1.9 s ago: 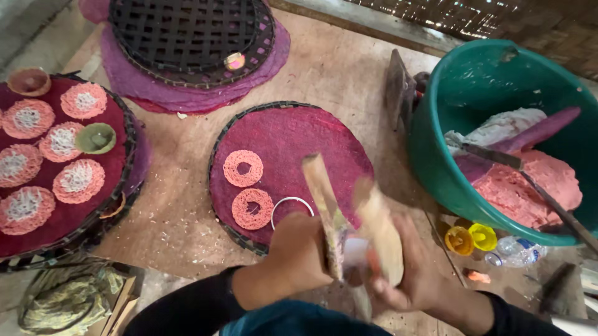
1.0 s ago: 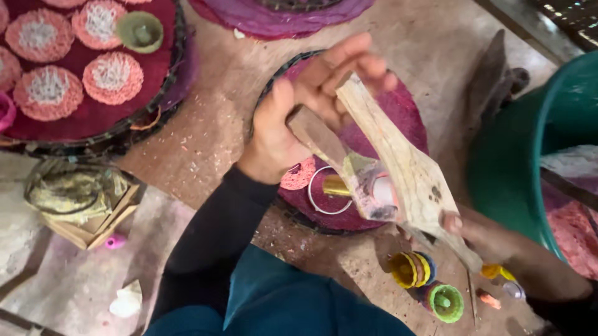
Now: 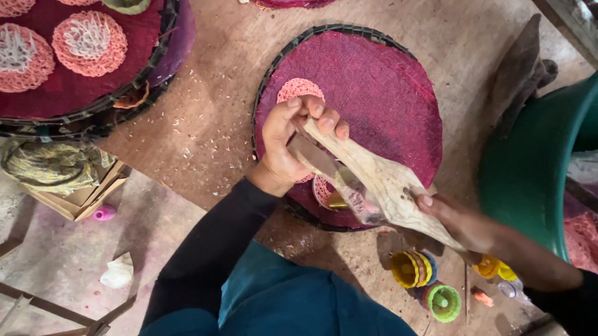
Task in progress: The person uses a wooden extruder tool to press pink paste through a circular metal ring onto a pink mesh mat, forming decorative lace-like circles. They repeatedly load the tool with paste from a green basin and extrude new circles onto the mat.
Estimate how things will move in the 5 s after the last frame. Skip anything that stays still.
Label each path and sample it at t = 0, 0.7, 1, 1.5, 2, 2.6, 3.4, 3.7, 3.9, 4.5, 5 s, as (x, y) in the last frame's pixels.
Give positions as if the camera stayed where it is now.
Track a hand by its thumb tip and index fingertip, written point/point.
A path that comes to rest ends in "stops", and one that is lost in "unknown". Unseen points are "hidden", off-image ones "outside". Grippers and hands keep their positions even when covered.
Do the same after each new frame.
wooden extruder handle with white plunger: (388, 185) (361, 179) (397, 191) (340, 128) (279, 126) (461, 184) (482, 199) (434, 171) (390, 157) (322, 150) (332, 153)
wooden extruder handle with brass barrel: (355, 196) (331, 183) (368, 202) (290, 155) (245, 156) (415, 177) (447, 178) (395, 160) (345, 164) (294, 164) (306, 168)
white metal ring: (333, 191) (333, 191) (333, 191) (342, 189) (388, 188) (301, 157) stops
round woven tray with pink mesh mat: (348, 128) (348, 128) (348, 128) (348, 128) (348, 128) (348, 128) (342, 123) (348, 112) stops
left hand: (293, 100)/(311, 116) (264, 88)/(280, 109) (276, 100)/(341, 93) (365, 173)/(362, 137) (316, 164)/(306, 128) (410, 217)/(412, 203) (298, 218)/(306, 212) (295, 143)/(307, 108) (262, 49)/outside (201, 48)/(216, 84) (223, 69)/(231, 94)
right hand: (420, 198)/(406, 219) (390, 195)/(393, 214) (429, 209)/(422, 229) (351, 208)/(360, 157) (381, 215)/(403, 154) (416, 244)/(417, 217) (443, 244)/(433, 226) (416, 229)/(409, 210) (411, 219)/(394, 189) (356, 171)/(354, 189) (359, 169)/(384, 206)

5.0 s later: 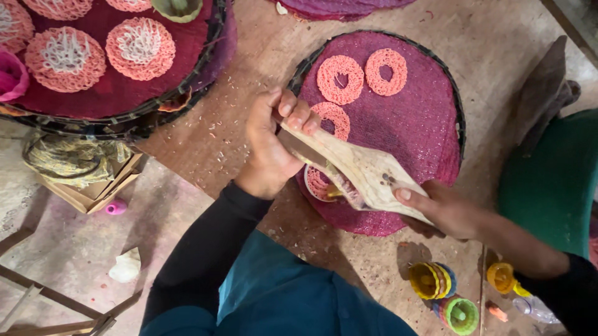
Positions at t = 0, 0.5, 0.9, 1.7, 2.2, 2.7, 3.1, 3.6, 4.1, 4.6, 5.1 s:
wooden extruder handle with white plunger: (371, 175) (363, 165) (378, 164) (444, 219) outside outside outside (536, 162) (561, 175) (573, 190) outside
wooden extruder handle with brass barrel: (344, 187) (334, 170) (350, 173) (372, 213) (490, 293) outside (559, 314) (507, 259) (530, 275) (532, 277) outside
long wooden-handled paste knife: outside outside outside outside outside outside outside outside outside (568, 272) outside
left hand: (273, 88)/(278, 112) (244, 68)/(270, 87) (348, 148)/(354, 134) (445, 207)/(466, 173) (483, 295)/(500, 284) outside (547, 261)/(573, 268) (491, 217)/(513, 208) (516, 228)/(545, 230) (527, 241)/(557, 219) outside
right hand: (395, 190)/(415, 228) (387, 187)/(409, 201) (405, 193)/(413, 203) (502, 292)/(590, 236) outside outside outside outside outside outside outside

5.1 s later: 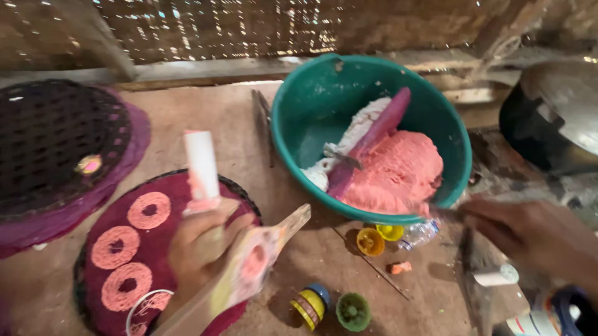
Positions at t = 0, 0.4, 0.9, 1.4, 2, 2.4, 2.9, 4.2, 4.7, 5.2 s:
wooden extruder handle with white plunger: (206, 198) (230, 204) (199, 195) (202, 188) outside (247, 295) outside (105, 318) (97, 333) (168, 290)
wooden extruder handle with brass barrel: (250, 264) (288, 250) (252, 227) (237, 222) (109, 311) outside outside outside outside (87, 335)
long wooden-handled paste knife: (448, 215) (362, 239) (363, 259) (371, 238) (422, 191) (422, 191) (422, 191) hidden hidden hidden
left hand: (259, 235)/(246, 230) (285, 231)/(291, 222) (262, 209)/(243, 205) (245, 208)/(231, 203) (165, 300)/(182, 273) outside outside outside outside outside/(98, 313)
right hand: (466, 226)/(458, 210) (386, 265)/(361, 244) (380, 292)/(374, 269) (395, 275)/(395, 259) (268, 287)/(208, 331) (259, 288)/(235, 279) outside/(115, 330) (165, 303)/(203, 316) (160, 317)/(198, 335) (185, 311)/(187, 312)

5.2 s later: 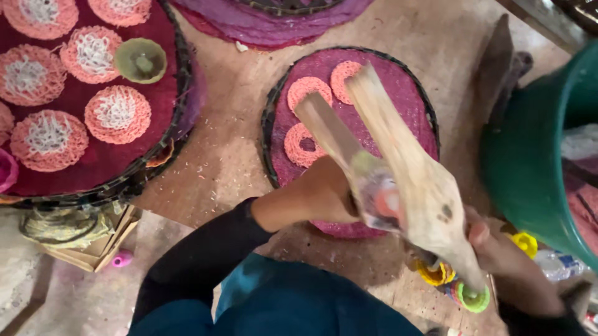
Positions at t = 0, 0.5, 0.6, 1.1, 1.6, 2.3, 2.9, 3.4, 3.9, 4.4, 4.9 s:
wooden extruder handle with white plunger: (425, 191) (298, 120) (295, 117) (314, 78) (445, 118) (393, 98) (402, 97) (370, 92) (423, 104) (309, 65) (300, 87)
wooden extruder handle with brass barrel: (374, 191) (267, 161) (265, 158) (288, 123) (393, 110) (359, 103) (372, 107) (343, 102) (386, 99) (279, 91) (266, 105)
white metal ring: (321, 191) (319, 195) (323, 192) (336, 158) (348, 126) (348, 126) (348, 126) (348, 126) (350, 127) (352, 128) (369, 169)
left hand: (384, 218)/(395, 180) (324, 171)/(310, 133) (319, 168)/(306, 131) (336, 135)/(320, 93) (381, 128)/(409, 61) outside/(317, 11) (317, 13)/(323, 27) outside/(288, 15) (404, 105)/(415, 72) (336, 93)/(319, 63) (323, 106)/(309, 76)
right hand: (487, 235)/(418, 217) (320, 222)/(337, 170) (323, 221)/(336, 169) (350, 140)/(358, 111) (489, 152)/(437, 135) (422, 120)/(406, 147) (428, 110)/(442, 155) (393, 107)/(414, 148) (467, 119)/(430, 148) (348, 147)/(362, 112) (364, 188)/(394, 140)

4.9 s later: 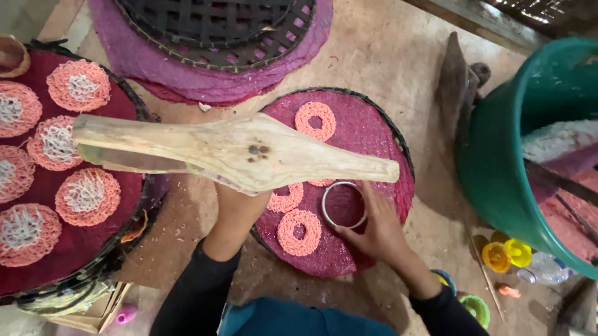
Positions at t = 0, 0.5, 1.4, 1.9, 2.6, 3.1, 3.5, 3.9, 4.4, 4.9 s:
wooden extruder handle with white plunger: (252, 152) (360, 236) outside outside (464, 186) (376, 177) (361, 177) (449, 178) outside outside
wooden extruder handle with brass barrel: (220, 177) (309, 209) (500, 313) outside (492, 284) (420, 262) (405, 257) (456, 256) outside outside
white metal ring: (345, 205) (347, 200) (351, 192) stops
long wooden-handled paste knife: (579, 219) (579, 219) (579, 219) (574, 210) (566, 196) (573, 186) (552, 193) (567, 225) outside (526, 243)
left hand: (279, 166)/(259, 141) (384, 232)/(388, 204) outside/(475, 309) outside (438, 227)/(449, 232) (348, 221)/(357, 209) (331, 210)/(344, 198) (424, 219)/(426, 196) outside outside
right hand: (340, 231)/(362, 179) (504, 202)/(455, 216) outside outside outside outside outside outside outside outside

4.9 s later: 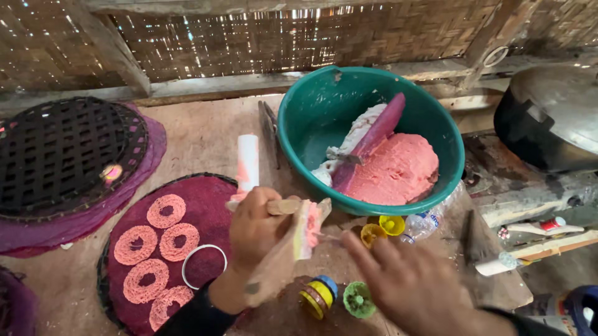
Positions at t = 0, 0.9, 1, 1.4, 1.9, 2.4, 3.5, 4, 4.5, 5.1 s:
wooden extruder handle with white plunger: (248, 187) (202, 179) (202, 174) (245, 293) (296, 278) outside (251, 255) (203, 243) (199, 261) (213, 262)
wooden extruder handle with brass barrel: (304, 229) (238, 204) (198, 218) (118, 258) (137, 306) outside (163, 293) (171, 274) (175, 283) (192, 284)
long wooden-handled paste knife: (350, 241) (385, 233) (439, 202) (431, 194) (431, 194) (431, 194) (431, 194) (431, 194) hidden hidden
left hand: (301, 213)/(297, 206) (245, 186)/(228, 181) (232, 192)/(218, 185) (143, 300)/(151, 273) (163, 297)/(149, 277) outside (183, 317)/(177, 269) outside/(38, 192) (49, 252)/(74, 239) (88, 244)/(100, 244)
right hand: (381, 269)/(353, 235) (411, 273)/(394, 245) (446, 228)/(443, 210) (304, 268)/(303, 244) (291, 292)/(277, 257) outside/(201, 306) (269, 322)/(275, 299) (315, 260)/(320, 257) (276, 271)/(290, 267) (279, 272)/(301, 258)

